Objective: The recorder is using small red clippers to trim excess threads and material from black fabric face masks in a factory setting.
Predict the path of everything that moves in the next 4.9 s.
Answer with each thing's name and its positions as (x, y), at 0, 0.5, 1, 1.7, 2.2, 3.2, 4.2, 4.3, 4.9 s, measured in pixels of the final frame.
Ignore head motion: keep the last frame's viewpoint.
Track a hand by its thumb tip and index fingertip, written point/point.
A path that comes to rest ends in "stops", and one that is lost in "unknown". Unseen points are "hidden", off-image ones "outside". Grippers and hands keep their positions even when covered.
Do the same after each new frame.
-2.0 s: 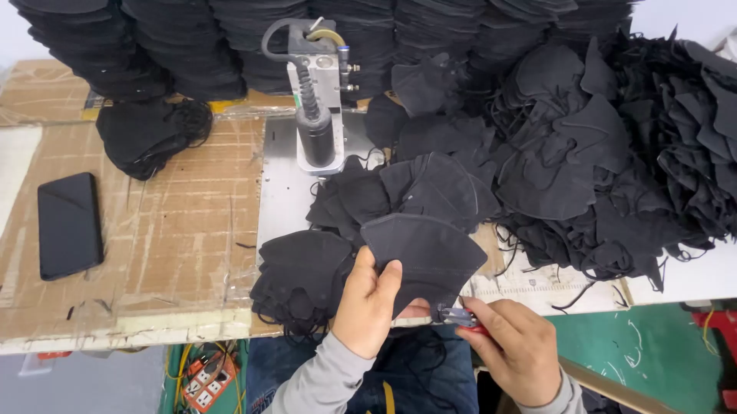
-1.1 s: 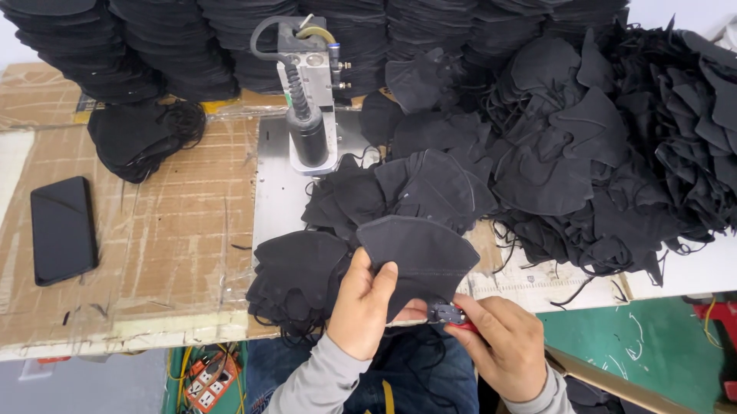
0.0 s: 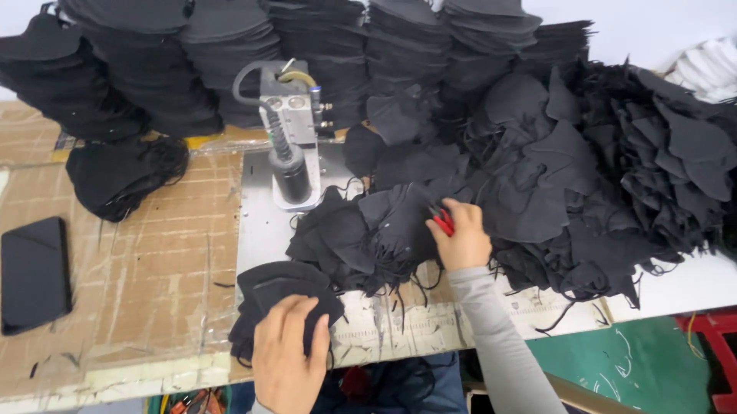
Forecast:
red clippers: (443, 222) (452, 254) (476, 314) (492, 295) (494, 293) (498, 289) (480, 325) (468, 326) (407, 336)
black face mask: (294, 305) (269, 307) stops
black face mask: (412, 221) (407, 244) (378, 265) (420, 310) hidden hidden hidden hidden hidden
black face mask: hidden hidden (401, 216) (401, 216) (401, 216) (419, 245) (370, 250) (363, 251) (282, 268)
left hand: (320, 318)/(308, 297) (412, 300)/(405, 261) (378, 274)/(384, 268) (417, 318)/(417, 317) (415, 411)/(418, 390) (389, 263)/(399, 252) (335, 268)/(348, 243) (327, 272)/(340, 252) (259, 284)/(260, 274)
right hand: (431, 222)/(448, 202) (439, 247)/(446, 252) (475, 321)/(466, 295) (472, 298)/(476, 290) unknown

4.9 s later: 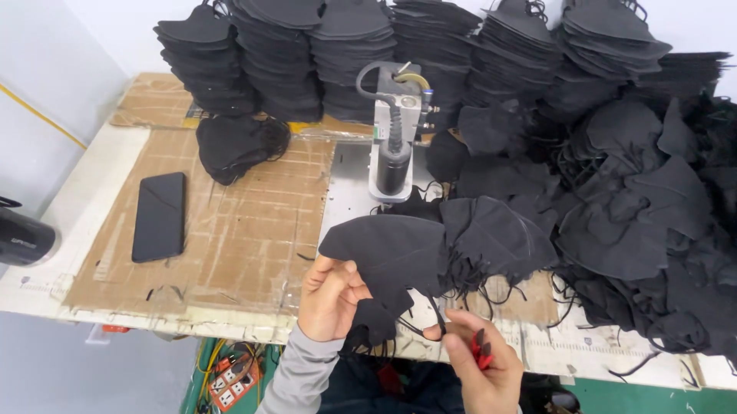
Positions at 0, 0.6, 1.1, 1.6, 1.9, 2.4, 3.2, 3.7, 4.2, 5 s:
red clippers: (481, 350) (493, 314) (496, 302) (502, 306) (510, 291) (526, 284) (483, 346) (476, 348) (505, 355) (558, 278)
black face mask: (386, 253) (378, 246) (368, 243) (376, 248) (436, 271) (466, 288) (460, 287) (460, 289) (447, 296) (379, 281)
left hand: (350, 265)/(354, 256) (351, 262)/(352, 257) (347, 258)/(344, 264) (359, 269)/(361, 271) (428, 307)/(427, 283) (446, 304)/(445, 271) (448, 303)/(454, 290) (451, 311)/(455, 297) (422, 296)/(433, 272) (358, 287)/(343, 289)
right hand: (447, 339)/(452, 313) (462, 305)/(463, 283) (467, 299)/(464, 280) (466, 295)/(467, 275) (469, 284)/(471, 277) (493, 282)/(492, 276) (477, 356)/(480, 321) (471, 363)/(474, 324) (501, 367)/(503, 328) (534, 274)/(551, 260)

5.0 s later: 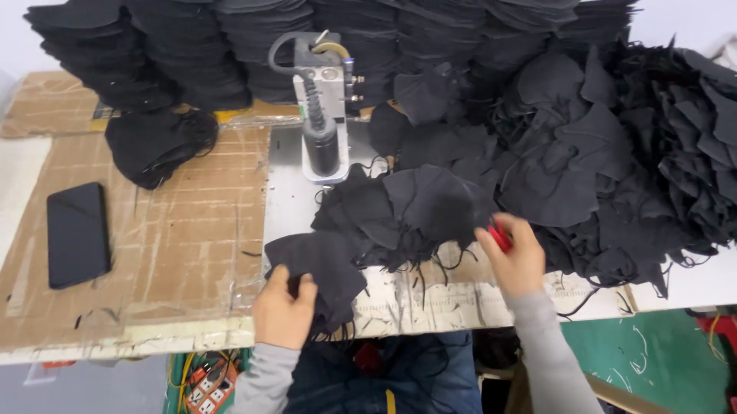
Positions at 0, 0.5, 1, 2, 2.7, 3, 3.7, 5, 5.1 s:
red clippers: (499, 236) (488, 220) (494, 234) (527, 242) (500, 271) (461, 308) (438, 315) (521, 248) (507, 245)
black face mask: (317, 268) (280, 273) (280, 273) (280, 273) (280, 273) (280, 273) (280, 273) hidden hidden
black face mask: (447, 205) (441, 211) (463, 233) (399, 219) (400, 221) (415, 237) (413, 250) (327, 269) (327, 269)
left hand: (310, 277)/(295, 281) (349, 275)/(350, 263) (460, 255)/(459, 235) (354, 208)/(357, 207) (382, 234)/(391, 228) (407, 259)/(411, 254) (413, 278)/(417, 271) (319, 279)/(308, 278) (311, 281)/(291, 277)
right hand: (477, 236)/(491, 219) (474, 220)/(486, 220) (477, 242)/(481, 242) (500, 237)/(495, 229) (483, 279)/(463, 268) (452, 317)/(451, 285) (433, 327)/(435, 293) (503, 247)/(521, 233) (490, 245)/(515, 228)

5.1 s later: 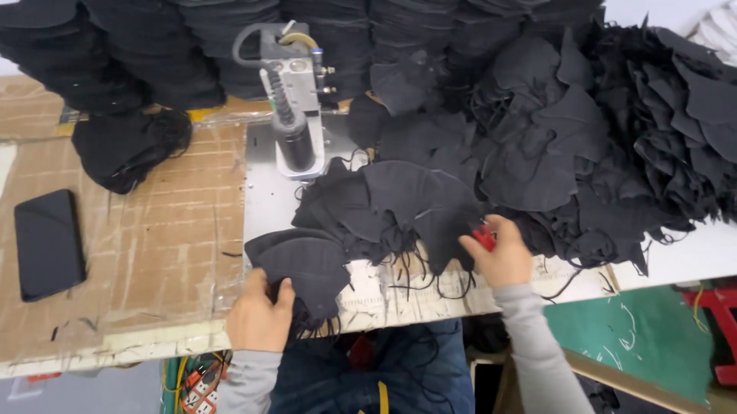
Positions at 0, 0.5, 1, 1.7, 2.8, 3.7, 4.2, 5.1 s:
red clippers: (484, 237) (490, 241) (492, 275) (425, 331) (436, 351) (500, 191) (503, 196) (509, 206)
black face mask: (447, 237) (451, 242) (420, 251) (413, 271) (402, 301) (295, 272) stops
black face mask: (398, 190) (398, 190) (398, 190) (398, 190) (398, 190) (443, 202) hidden hidden
left hand: (288, 283)/(267, 280) (351, 292)/(344, 270) (402, 273)/(405, 267) (404, 295)/(409, 280) (376, 312)/(387, 293) (326, 253)/(324, 237) (436, 201)/(430, 181) (416, 189)/(408, 178)
right hand: (467, 238)/(491, 219) (476, 247)/(490, 238) (483, 295)/(474, 272) (432, 341)/(430, 311) (440, 355)/(437, 328) (487, 199)/(492, 198) (614, 366)/(617, 365) (492, 201)/(497, 206)

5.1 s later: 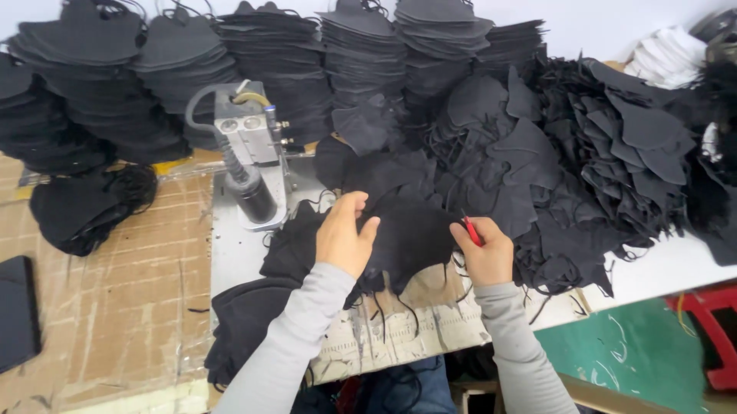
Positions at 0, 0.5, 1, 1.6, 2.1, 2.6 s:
red clippers: (472, 231) (508, 275) (409, 337) (440, 341) (414, 348) (408, 354)
black face mask: (411, 239) (417, 257) (388, 277) (371, 283) (361, 286) (359, 290)
left hand: (378, 223)/(370, 212) (408, 265)/(415, 261) (388, 289)/(396, 292) (363, 296)/(377, 284) (345, 295)/(362, 279) (342, 299)/(357, 284)
right hand: (456, 228)/(462, 232) (493, 279)/(471, 261) (406, 351)/(405, 317) (433, 356)/(429, 321) (413, 361)/(410, 323) (408, 366)/(405, 328)

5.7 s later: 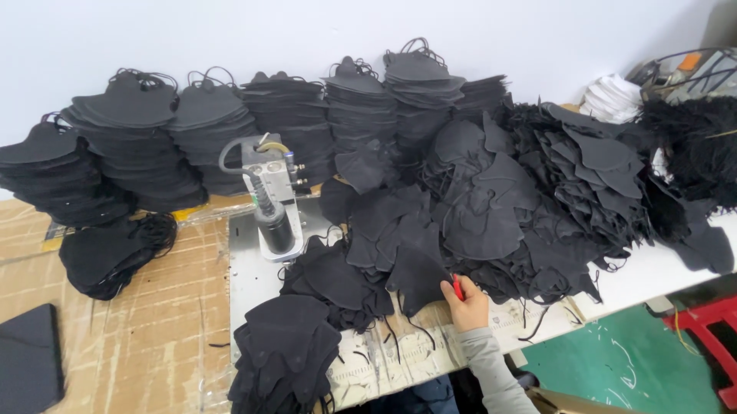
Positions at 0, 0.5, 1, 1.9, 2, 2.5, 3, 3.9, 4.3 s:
red clippers: (457, 287) (456, 296) (477, 322) (432, 356) (428, 355) (458, 358) (384, 380) (410, 382) (434, 306)
black face mask: (419, 276) (415, 285) (419, 322) (373, 357) (373, 348) (374, 313) (384, 320) (360, 325) (291, 353)
right hand: (444, 284)/(447, 282) (437, 294)/(445, 287) (458, 324)/(457, 323) (417, 362)/(418, 375) (416, 365)/(415, 366) (463, 351)/(438, 336) (384, 397)/(382, 358) (411, 399)/(405, 359) (424, 309)/(429, 292)

